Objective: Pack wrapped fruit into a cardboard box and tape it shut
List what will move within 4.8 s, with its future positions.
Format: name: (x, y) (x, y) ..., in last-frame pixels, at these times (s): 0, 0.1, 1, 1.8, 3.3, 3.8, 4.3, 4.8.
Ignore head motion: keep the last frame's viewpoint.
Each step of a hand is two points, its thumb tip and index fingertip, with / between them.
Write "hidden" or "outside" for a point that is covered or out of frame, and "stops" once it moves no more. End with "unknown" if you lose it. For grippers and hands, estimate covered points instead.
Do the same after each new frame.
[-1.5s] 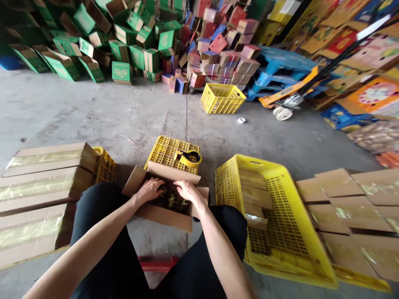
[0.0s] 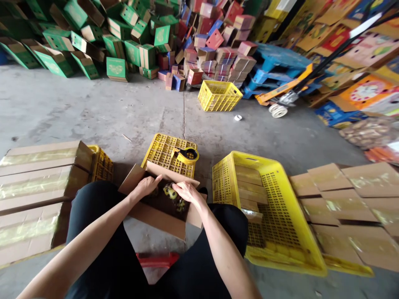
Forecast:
plastic-wrapped green fruit: hidden hidden hidden hidden (180, 192) (178, 173) stops
right hand: (174, 184)/(176, 194) (173, 185)/(176, 195) (180, 193)/(177, 192) (168, 209)/(169, 201) (183, 188)/(178, 188) (187, 174)/(184, 170) (193, 165)/(191, 165) (192, 165)/(191, 162)

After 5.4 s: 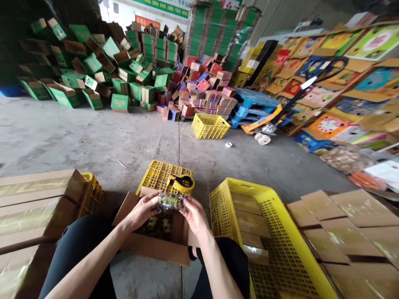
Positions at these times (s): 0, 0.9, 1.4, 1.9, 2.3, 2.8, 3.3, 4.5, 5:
left hand: (160, 197)/(165, 193) (163, 203)/(166, 198) (158, 192)/(166, 202) (162, 203)/(161, 189) (163, 203)/(165, 195) (160, 198)/(159, 202) (156, 190)/(163, 197) (162, 201)/(163, 198) (160, 198)/(159, 200)

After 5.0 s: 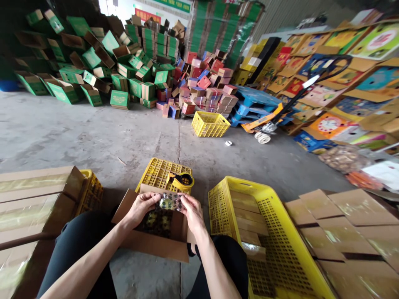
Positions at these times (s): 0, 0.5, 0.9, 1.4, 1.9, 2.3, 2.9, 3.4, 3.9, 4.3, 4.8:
plastic-wrapped green fruit: (170, 202) (170, 200) (171, 199) (169, 197) (169, 198) (169, 197) (170, 202) (172, 204) (169, 203) (168, 205) (174, 217)
left hand: (160, 196)/(159, 198) (161, 197)/(164, 190) (162, 199)/(165, 195) (161, 198)/(163, 195) (162, 199)/(162, 195) (159, 194)/(162, 189) (163, 201)/(164, 197) (164, 204)/(165, 195) (161, 198)/(163, 200) (161, 195)/(163, 199) (158, 194)/(160, 195)
right hand: (182, 196)/(179, 194) (182, 196)/(179, 194) (183, 195)/(181, 194) (180, 197)/(177, 193) (179, 197)/(176, 195) (180, 197)/(177, 196) (183, 196)/(180, 189) (181, 196)/(177, 193) (182, 195)/(177, 193) (180, 196)/(177, 197) (176, 205)/(172, 210)

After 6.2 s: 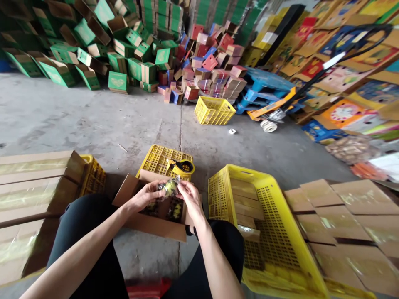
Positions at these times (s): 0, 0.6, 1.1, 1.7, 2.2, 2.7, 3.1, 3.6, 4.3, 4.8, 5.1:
left hand: (165, 191)/(168, 183) (162, 184)/(164, 183) (160, 182)/(162, 182) (163, 187)/(164, 180) (161, 185)/(162, 178) (161, 184)/(162, 179) (162, 184)/(164, 179) (160, 182)/(161, 180) (163, 192)/(164, 179) stops

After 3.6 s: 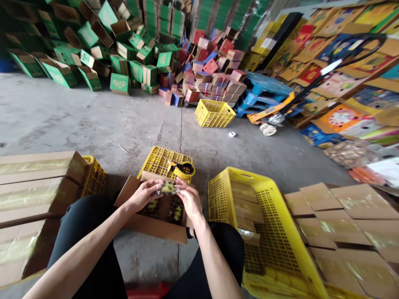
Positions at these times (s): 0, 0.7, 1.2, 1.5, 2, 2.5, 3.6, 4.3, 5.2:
plastic-wrapped green fruit: (168, 189) (170, 190) (170, 189) (170, 188) (170, 191) (170, 192) (164, 209) stops
plastic-wrapped green fruit: (153, 206) (153, 206) (153, 206) (153, 206) (153, 206) (153, 206) (151, 205) (170, 188) (173, 188)
left hand: (162, 184)/(162, 182) (165, 194)/(166, 182) (165, 192)/(166, 187) (165, 192)/(165, 185) (166, 191)/(168, 187) (164, 188)/(166, 189) (159, 182)/(158, 182) (157, 177)/(159, 177) (166, 185)/(168, 184)
right hand: (179, 188)/(178, 185) (181, 184)/(179, 183) (182, 184)/(180, 182) (181, 185)/(178, 180) (181, 185)/(180, 185) (173, 193)/(176, 182) (150, 214)/(149, 198) (166, 199)/(165, 186) (183, 185)/(182, 186)

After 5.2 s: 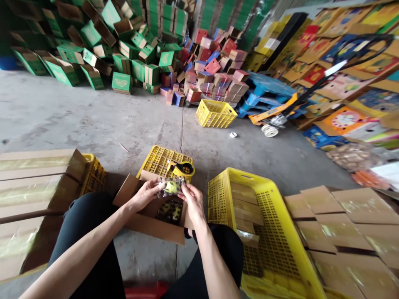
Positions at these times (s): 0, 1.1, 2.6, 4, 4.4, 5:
left hand: (165, 184)/(167, 183) (168, 192)/(169, 187) (160, 178)/(165, 185) (165, 187)/(164, 183) (165, 189)/(168, 179) (163, 185)/(165, 182)
right hand: (182, 184)/(181, 186) (183, 183)/(181, 183) (180, 183)/(176, 179) (179, 184)/(175, 179) stops

